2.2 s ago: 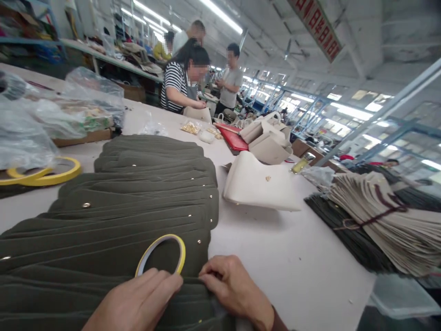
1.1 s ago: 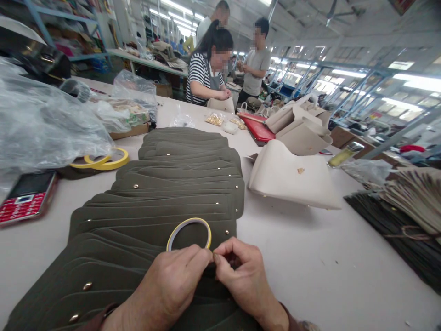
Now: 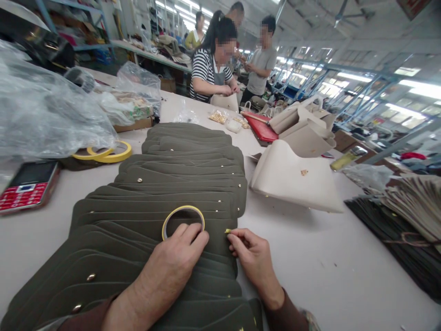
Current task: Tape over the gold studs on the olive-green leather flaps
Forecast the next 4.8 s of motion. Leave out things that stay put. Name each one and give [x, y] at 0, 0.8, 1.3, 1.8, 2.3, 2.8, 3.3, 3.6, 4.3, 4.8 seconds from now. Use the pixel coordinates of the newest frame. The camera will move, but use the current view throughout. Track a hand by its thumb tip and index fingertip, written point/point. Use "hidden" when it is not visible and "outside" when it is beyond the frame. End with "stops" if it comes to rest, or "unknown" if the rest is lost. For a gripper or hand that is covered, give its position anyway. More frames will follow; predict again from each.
yellow tape roll: [183, 229] [181, 230] [187, 237] [185, 237] [183, 225] [183, 238] [178, 237] [182, 242] [179, 247] [179, 246]
small yellow tape piece: [228, 231] [226, 255] [226, 255] [226, 255] [226, 255] [226, 255] hidden hidden hidden hidden
small yellow tape piece: hidden hidden hidden hidden [221, 224] [220, 227] [218, 248] [227, 248] [215, 222] [222, 241]
left hand: [194, 242]/[203, 243] [194, 245]/[199, 250] [198, 255]/[210, 231] [203, 259]/[203, 268] [197, 240]/[201, 243] [197, 252]/[201, 257] [199, 251]/[205, 253] [197, 263]/[199, 276] [184, 267]/[196, 275] [190, 263]/[199, 272]
right hand: [231, 234]/[229, 238] [234, 226]/[224, 220] [214, 251]/[203, 249] [215, 251]/[211, 257] [224, 226]/[221, 229] [221, 233]/[220, 234] [220, 252]/[219, 255] [227, 248]/[227, 250] [218, 221]/[220, 222] [224, 240]/[225, 246]

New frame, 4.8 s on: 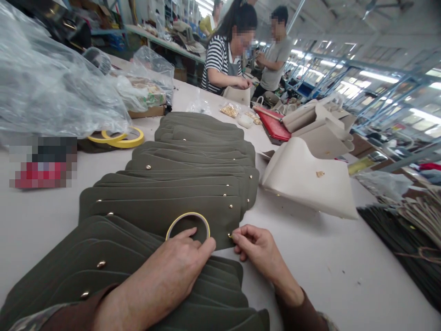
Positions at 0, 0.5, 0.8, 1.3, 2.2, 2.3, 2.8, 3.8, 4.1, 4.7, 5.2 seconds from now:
yellow tape roll: [188, 235] [188, 235] [187, 236] [192, 226] [193, 228] [197, 233] [189, 225] [183, 201] [192, 218] [194, 223] [189, 214]
small yellow tape piece: hidden hidden hidden hidden hidden [229, 231] [230, 226] hidden hidden hidden [226, 255]
left hand: [198, 254]/[207, 263] [199, 253]/[207, 263] [195, 253]/[207, 263] [204, 248]/[218, 244] [208, 254]/[211, 267] [207, 253]/[213, 263] [195, 244]/[206, 247] [201, 220]/[208, 217] [205, 238]/[218, 218] [212, 246]/[209, 260] [201, 239]/[205, 241]
right hand: [233, 234]/[232, 240] [231, 233]/[232, 230] [234, 239]/[231, 242] [231, 250]/[228, 259] [223, 240]/[222, 247] [228, 232]/[229, 238] [232, 227]/[230, 231] [230, 252]/[225, 258] [227, 237]/[223, 227] [221, 238]/[220, 245] [228, 237]/[225, 242]

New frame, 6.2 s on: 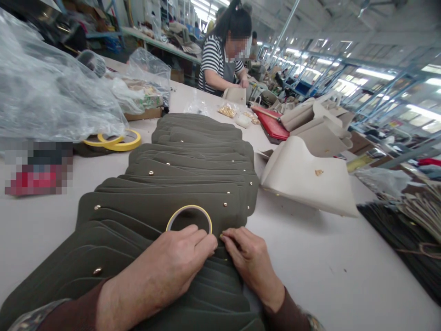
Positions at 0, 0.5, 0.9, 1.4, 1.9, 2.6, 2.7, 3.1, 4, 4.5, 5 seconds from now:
yellow tape roll: [189, 229] [172, 211] [184, 212] [193, 232] [192, 230] [188, 224] [189, 224] [183, 206] [196, 223] [197, 228] [200, 233]
small yellow tape piece: hidden hidden hidden hidden hidden [223, 232] [223, 230] [225, 232] [228, 251] stops
left hand: [207, 251]/[206, 262] [196, 221]/[200, 218] [205, 238]/[210, 235] [211, 255]/[220, 234] [210, 255]/[208, 267] [197, 247]/[205, 251] [197, 246]/[205, 251] [198, 223]/[205, 224] [209, 244]/[223, 227] [215, 248]/[216, 254] [216, 258]/[221, 266]
right hand: [227, 238]/[222, 239] [231, 238]/[229, 244] [241, 230]/[236, 224] [223, 251]/[214, 247] [224, 248]/[220, 255] [227, 234]/[223, 239] [227, 233]/[223, 237] [231, 236]/[227, 238] [234, 242]/[229, 234] [230, 243]/[222, 248] [229, 235]/[230, 240]

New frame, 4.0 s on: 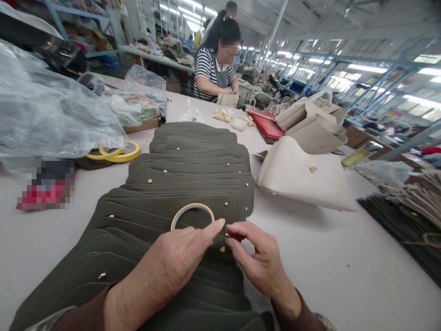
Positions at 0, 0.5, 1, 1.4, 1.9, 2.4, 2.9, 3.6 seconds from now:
yellow tape roll: [193, 226] [194, 230] [197, 235] [192, 232] [187, 232] [185, 232] [185, 233] [182, 231]
left hand: [206, 245]/[219, 228] [211, 249]/[213, 255] [212, 257]/[218, 266] [203, 253]/[210, 254] [208, 242]/[214, 245] [197, 245]/[209, 244] [197, 245]/[206, 250] [205, 243]/[208, 247]
right hand: [231, 242]/[225, 235] [226, 244]/[219, 249] [225, 236]/[227, 240] [229, 234]/[229, 237] [230, 234]/[226, 240] [231, 236]/[227, 240] [228, 233]/[227, 228] [229, 234]/[228, 233]

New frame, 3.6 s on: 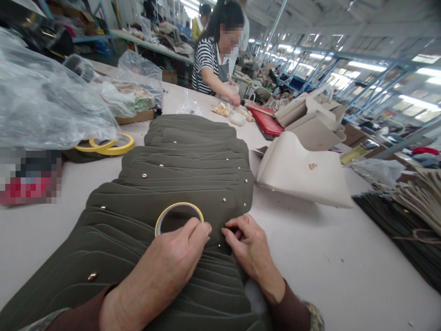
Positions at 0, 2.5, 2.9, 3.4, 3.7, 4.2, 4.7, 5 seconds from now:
yellow tape roll: [179, 227] hidden hidden hidden hidden [181, 213] [180, 208] [190, 212]
small yellow tape piece: [223, 229] hidden hidden hidden hidden hidden [221, 245] [221, 245]
right hand: [228, 230]/[227, 229] [220, 266]/[223, 271] [237, 221]/[237, 231] [229, 222]/[233, 220] [225, 227]/[228, 225] [235, 217]/[245, 194] [232, 198]/[243, 179] [250, 207]/[249, 197]

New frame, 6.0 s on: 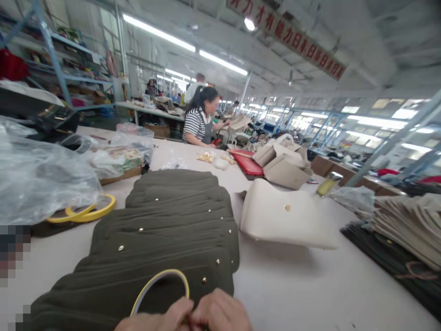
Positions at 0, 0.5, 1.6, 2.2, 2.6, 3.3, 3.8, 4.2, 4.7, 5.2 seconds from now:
yellow tape roll: [161, 302] [167, 300] [160, 277] [170, 257] [172, 272] [163, 273] [171, 286] [175, 294] [182, 294] [180, 283]
small yellow tape piece: hidden hidden [206, 276] [205, 276] [206, 273] [205, 316] stops
left hand: [179, 320]/[192, 307] outside [178, 295]/[186, 296] [182, 275]/[188, 281] [185, 299]/[191, 298] [178, 297]/[186, 298] [190, 311]/[201, 285] [191, 315]/[204, 284] [198, 316]/outside [195, 305]/[199, 315]
right hand: [207, 310]/outside [200, 292]/[205, 302] [214, 272]/[213, 280] [208, 282]/[203, 286] [213, 279]/[206, 267] [216, 281]/[205, 265] [209, 300]/[203, 282] [206, 306]/[199, 311] [212, 290]/[213, 298] [225, 301]/[226, 311]

